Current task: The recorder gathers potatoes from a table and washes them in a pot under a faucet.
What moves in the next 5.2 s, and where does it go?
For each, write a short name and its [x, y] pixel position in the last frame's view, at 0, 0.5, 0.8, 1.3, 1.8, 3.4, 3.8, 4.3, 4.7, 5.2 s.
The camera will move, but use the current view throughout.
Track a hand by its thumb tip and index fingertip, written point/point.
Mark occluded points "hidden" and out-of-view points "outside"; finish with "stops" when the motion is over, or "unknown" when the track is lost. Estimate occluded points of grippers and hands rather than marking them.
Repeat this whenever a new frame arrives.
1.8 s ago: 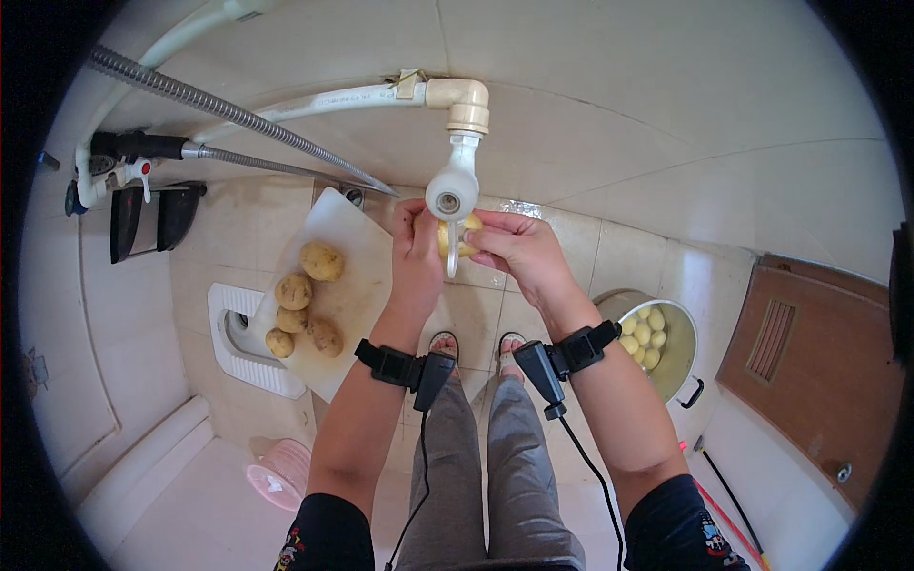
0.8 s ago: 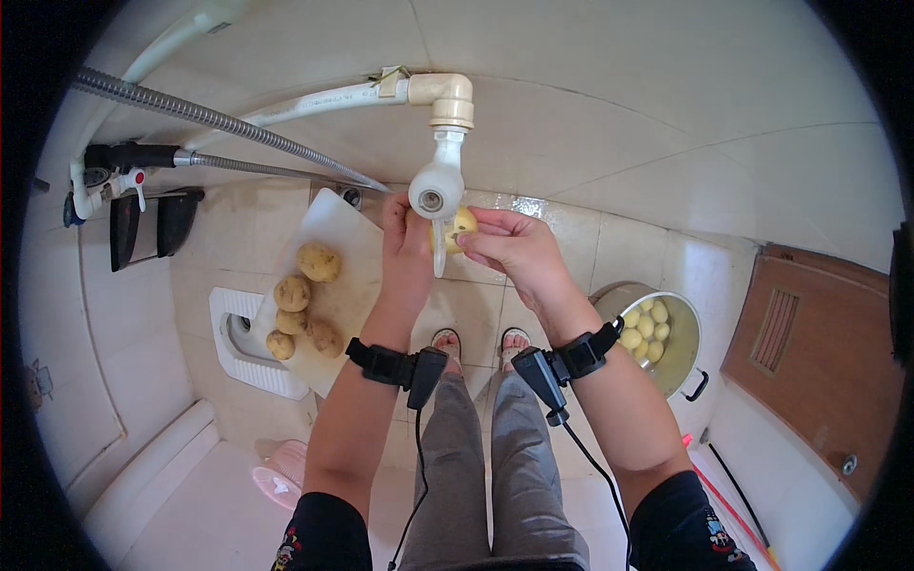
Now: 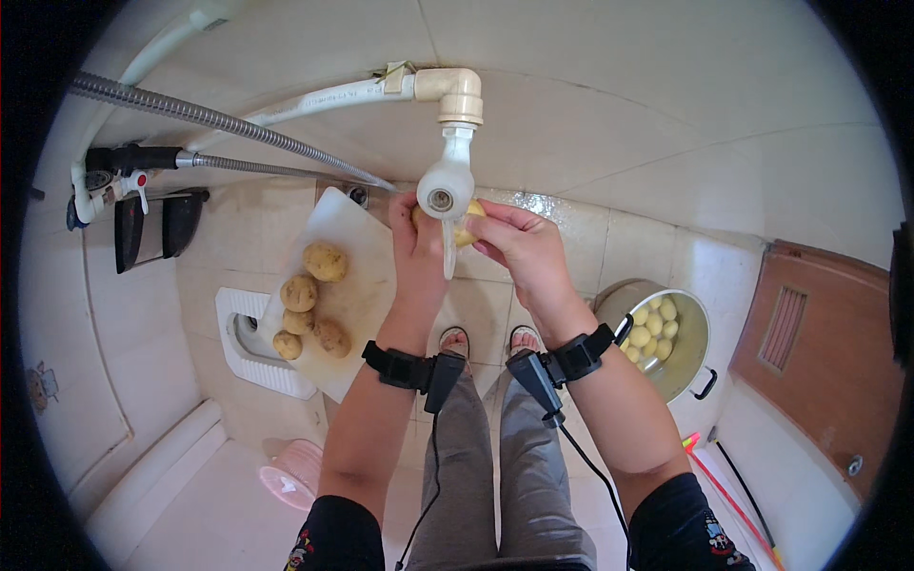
yellow potato with a dark spot: [454, 224] [446, 230] [444, 235] [441, 232] [455, 233] [463, 242] [460, 235] [450, 252] [454, 240] [464, 224]
left hand: [435, 203]/[428, 197] [410, 222]/[413, 214] [412, 219]/[417, 214] [413, 217]/[416, 212] [427, 214]/[426, 206] [425, 218]/[434, 198] [474, 240]/[462, 211] [437, 227]/[434, 212] [439, 218]/[446, 204] [446, 213]/[447, 193]
right hand: [471, 219]/[474, 208] [489, 215]/[477, 224] [468, 232]/[470, 239] [466, 228]/[474, 208] [472, 236]/[466, 213] [462, 218]/[452, 207] [488, 198]/[468, 188] [453, 211]/[442, 225] [455, 233]/[459, 212] [460, 203]/[468, 204]

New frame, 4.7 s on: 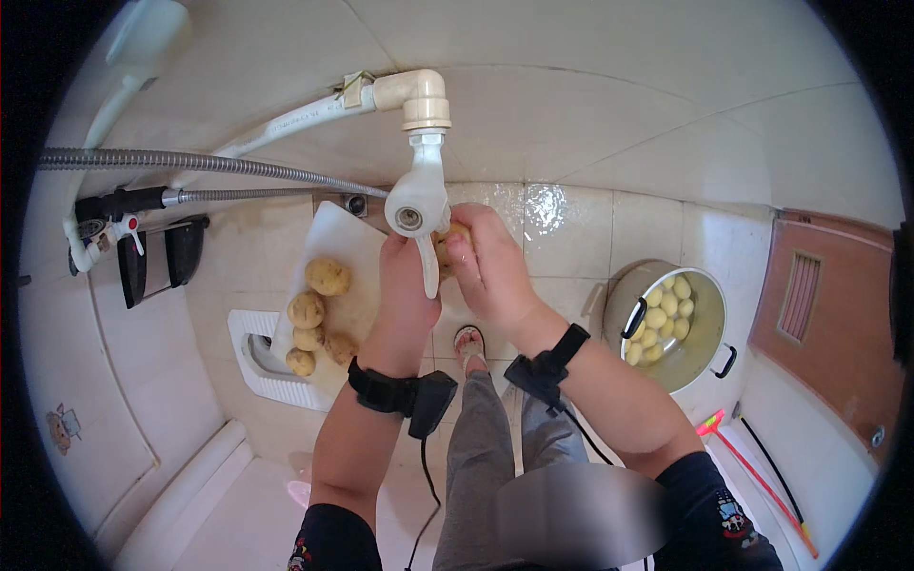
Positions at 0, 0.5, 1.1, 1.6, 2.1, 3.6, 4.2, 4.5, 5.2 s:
yellow potato with a dark spot: [448, 246] [458, 228] [456, 236] [533, 289] [668, 354] hidden hidden hidden hidden
large oval yellow potato: [328, 277] [328, 277] [328, 277] [328, 277] [331, 278] [467, 242] [471, 243] [467, 241] [466, 236]
left hand: [430, 225]/[437, 209] [437, 218]/[437, 198] [417, 229]/[416, 208] [378, 294]/[369, 283] [349, 299]/[309, 270] [432, 216]/[432, 205] [437, 216]/[439, 202] [450, 223]/[436, 207] [430, 215]/[429, 199]
right hand: [447, 240]/[449, 217] [450, 208]/[460, 207] [443, 215]/[437, 215] [558, 258]/[541, 266] [682, 348]/[677, 352] [465, 232]/[473, 230] [464, 260]/[485, 221] [487, 210]/[468, 235] [489, 215]/[475, 223]

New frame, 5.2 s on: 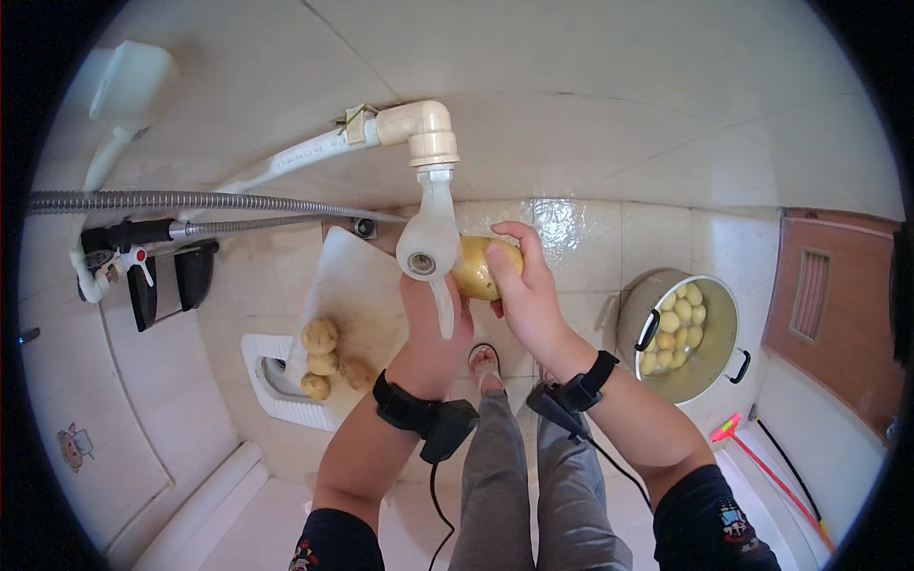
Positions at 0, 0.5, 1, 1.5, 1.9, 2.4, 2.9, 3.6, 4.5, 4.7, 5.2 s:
large oval yellow potato: [483, 267] [482, 268] [477, 275] [466, 273] [466, 279] [474, 277] [473, 272] [473, 269] [469, 267] [478, 264] [456, 289]
left hand: [444, 243]/[441, 225] [489, 283]/[463, 243] [439, 259]/[441, 240] [436, 268]/[431, 251] [441, 268]/[426, 249] [439, 267]/[443, 263] [469, 275]/[453, 251] [467, 250]/[444, 232] [425, 266]/[441, 252] [442, 258]/[445, 238] [415, 267]/[438, 260]
right hand: [503, 241]/[489, 247] [505, 223]/[492, 248] [499, 239]/[482, 266] [451, 276]/[470, 253] [487, 236]/[475, 271] [470, 259]/[484, 246] [503, 227]/[487, 246] [487, 232]/[491, 243] [457, 261]/[472, 225] [502, 227]/[481, 249] [448, 287]/[443, 264]

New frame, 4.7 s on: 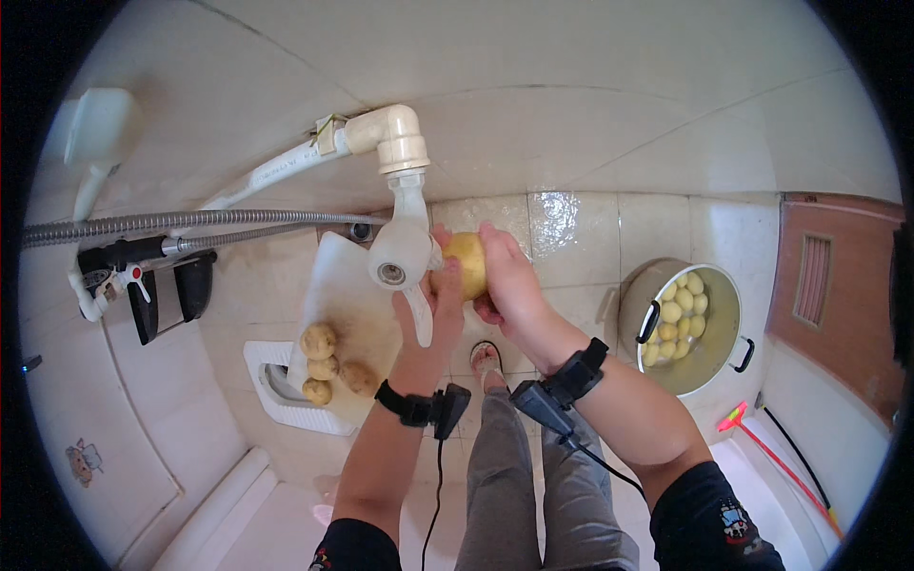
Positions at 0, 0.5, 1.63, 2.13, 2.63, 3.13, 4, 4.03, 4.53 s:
large oval yellow potato: [461, 266] [442, 292] [664, 369] [664, 357] stops
round brownish-yellow potato: [317, 341] [317, 341] [312, 337] [352, 317] [466, 255] [456, 274] [461, 269] [461, 267] [452, 277]
left hand: [428, 261]/[431, 239] [403, 270]/[426, 262] [323, 338]/[293, 321] [363, 320]/[341, 298] [463, 247]/[437, 230] [423, 255]/[429, 235] [453, 257]/[442, 223] [452, 253]/[441, 222] [444, 258]/[431, 233]
right hand: [487, 226]/[468, 249] [434, 290]/[427, 267] [680, 349]/[676, 352] [715, 355]/[715, 353] [468, 281]/[480, 255] [440, 256]/[451, 254] [471, 227]/[455, 254] [471, 228]/[454, 255] [487, 234]/[450, 265]

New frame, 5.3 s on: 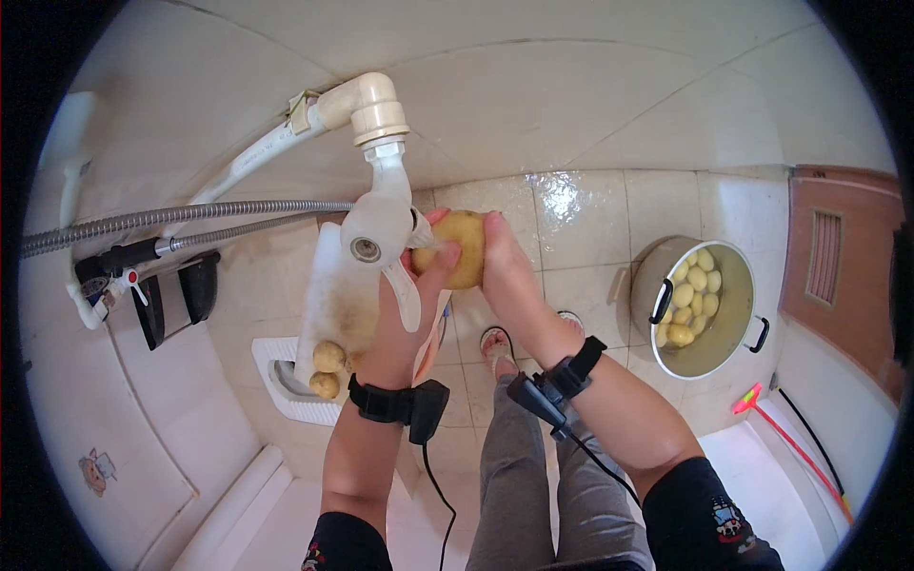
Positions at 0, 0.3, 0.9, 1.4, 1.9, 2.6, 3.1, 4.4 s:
round brownish-yellow potato: [453, 248] [451, 249] [439, 251] [448, 270] [470, 261] [449, 250] [438, 265] [448, 253]
left hand: [451, 244]/[433, 213] [455, 253]/[444, 210] [455, 257]/[432, 211] [423, 247]/[423, 232] [431, 239]/[441, 226] [397, 245]/[408, 232] [407, 242]/[416, 236] [425, 259]/[426, 240]
right hand: [493, 221]/[465, 230] [491, 217]/[467, 224] [471, 221]/[458, 221] [439, 235]/[437, 236] [447, 287]/[469, 231] [456, 228]/[441, 237] [455, 228]/[443, 242] [435, 291]/[430, 219]

